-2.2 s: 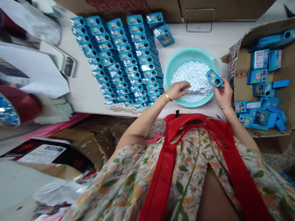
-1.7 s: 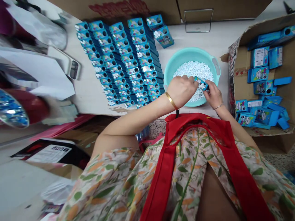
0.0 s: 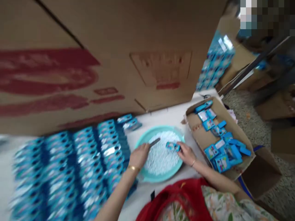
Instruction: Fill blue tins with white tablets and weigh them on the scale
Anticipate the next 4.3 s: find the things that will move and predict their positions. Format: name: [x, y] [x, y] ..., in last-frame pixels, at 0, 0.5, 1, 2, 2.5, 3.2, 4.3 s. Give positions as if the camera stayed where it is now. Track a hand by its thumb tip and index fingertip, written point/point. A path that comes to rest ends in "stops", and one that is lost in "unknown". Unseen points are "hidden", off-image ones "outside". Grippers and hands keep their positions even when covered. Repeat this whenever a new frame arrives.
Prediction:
metal scoop: [154, 142] [167, 156] [166, 149] [140, 125] [134, 122] [174, 147] [169, 148]
blue tin: [173, 147] [177, 141] [172, 145] [143, 128] [135, 124] [133, 125] [133, 125]
blue tin: [218, 131] [218, 131] [218, 131] [218, 126] [213, 124] [189, 161] [176, 148]
left hand: [150, 147]/[151, 146] [166, 155]/[168, 153] [162, 155]/[162, 151] [145, 133]/[140, 130] [134, 129]/[129, 123] [173, 151]/[175, 147] [164, 151]/[166, 152]
right hand: [179, 150]/[175, 142] [181, 143]/[180, 137] [179, 147]/[175, 140] [212, 126]/[221, 121] [214, 129]/[217, 122] [193, 164]/[192, 155] [179, 150]/[177, 143]

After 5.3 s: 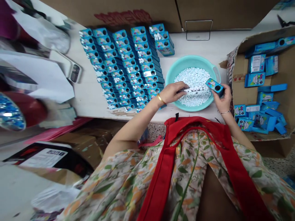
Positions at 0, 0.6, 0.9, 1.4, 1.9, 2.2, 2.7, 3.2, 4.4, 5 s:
metal scoop: [193, 91] [199, 83] [187, 90] [196, 94] [198, 90] [189, 76] [194, 96] [196, 90] [193, 92] [194, 91]
blue tin: hidden [204, 90] [213, 86] [217, 84] [202, 88] [206, 87] [217, 83] [203, 89] [211, 86] [200, 92]
left hand: [187, 94]/[189, 89] [188, 85]/[189, 87] [182, 90]/[183, 91] [190, 96]/[192, 92] [191, 90]/[192, 92] [182, 81]/[184, 79] [194, 98]/[196, 94] [188, 93]/[190, 91] [186, 97]/[188, 92] [189, 94]/[192, 88]

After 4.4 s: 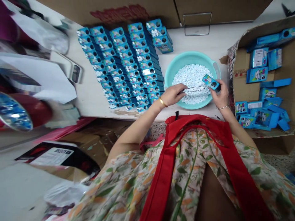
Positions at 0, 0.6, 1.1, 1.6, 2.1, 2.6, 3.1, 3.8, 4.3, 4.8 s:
metal scoop: [193, 90] [194, 88] [191, 68] [166, 46] [183, 77] [200, 91] [198, 89] [189, 90] [195, 89] [200, 87]
blue tin: [212, 83] [201, 89] [198, 72] [167, 52] [164, 50] stops
blue tin: [257, 75] [257, 75] [257, 75] [245, 80] [235, 84] [224, 88] [205, 88] [214, 83] [209, 85] [203, 87]
left hand: [186, 94]/[188, 89] [188, 91]/[192, 85] [190, 78]/[189, 69] [165, 57]/[161, 46] [179, 83]/[181, 80] [196, 93]/[197, 90] [191, 91]/[193, 88] [184, 91]/[186, 91] [190, 91]/[192, 88] [193, 87]/[194, 90]
right hand: [209, 89]/[214, 81] [201, 93]/[201, 85] [239, 73]/[244, 71] unknown

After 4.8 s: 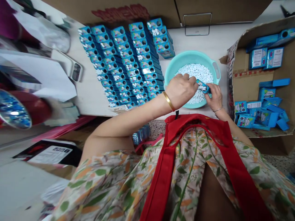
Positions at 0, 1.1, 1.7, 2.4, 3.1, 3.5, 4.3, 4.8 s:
metal scoop: [199, 86] [194, 85] [187, 73] [194, 88] [198, 81] [194, 90] [200, 86] [202, 84]
blue tin: [203, 87] [207, 84] [209, 83] [212, 82] [206, 87] [212, 82] [203, 86] [201, 88]
left hand: [193, 86]/[194, 89] [188, 88]/[190, 85] [183, 76]/[185, 75] [189, 91]/[191, 88] [186, 84]/[190, 82] [191, 94]/[194, 91] [193, 85]/[194, 85] [196, 91]/[197, 80]
right hand: [206, 93]/[204, 85] [210, 91]/[211, 82] [210, 90]/[212, 82] [213, 89]/[216, 80] [206, 91]/[207, 83] [211, 89]/[215, 80] [204, 92]/[203, 83] [199, 92]/[201, 82]

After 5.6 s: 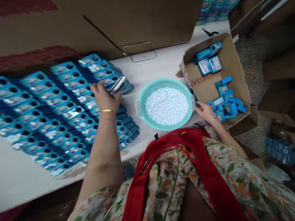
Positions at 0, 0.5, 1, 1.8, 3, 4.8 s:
metal scoop: [118, 85] [167, 111] [159, 107] [166, 107] [171, 105] [172, 110]
blue tin: [227, 109] [220, 98] [203, 100] [186, 102] [183, 97] [181, 98]
left hand: [123, 92]/[108, 82] [165, 115]/[164, 112] [155, 112]/[157, 110] [162, 113]/[163, 107] [169, 110]/[172, 106] [165, 115]/[167, 111]
right hand: [195, 105]/[197, 100] [216, 95]/[220, 92] [207, 98]/[200, 96] [188, 105]/[191, 98] [185, 101]/[187, 91] [184, 101]/[185, 93]

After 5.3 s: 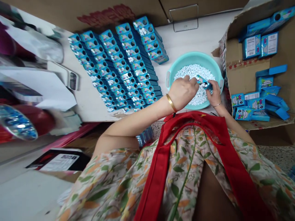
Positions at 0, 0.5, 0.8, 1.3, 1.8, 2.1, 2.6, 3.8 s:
metal scoop: [201, 83] [190, 78] [198, 91] [195, 85] [192, 76] [195, 87] [196, 91] [158, 52]
blue tin: [204, 82] [208, 80] [210, 78] [206, 81] [205, 82] [209, 79] [209, 79] [165, 59]
left hand: [193, 86]/[195, 89] [185, 83]/[187, 80] [194, 96]/[199, 94] [186, 89]/[190, 86] [182, 81]/[186, 77] [188, 91]/[193, 90] [190, 94]/[192, 90] [162, 66]/[157, 60]
right hand: [206, 89]/[206, 82] [209, 87]/[212, 80] [210, 86]/[216, 77] [207, 88]/[209, 81] [207, 88]/[208, 80] [208, 86]/[212, 78] [209, 85]/[213, 78] [245, 46]/[259, 39]

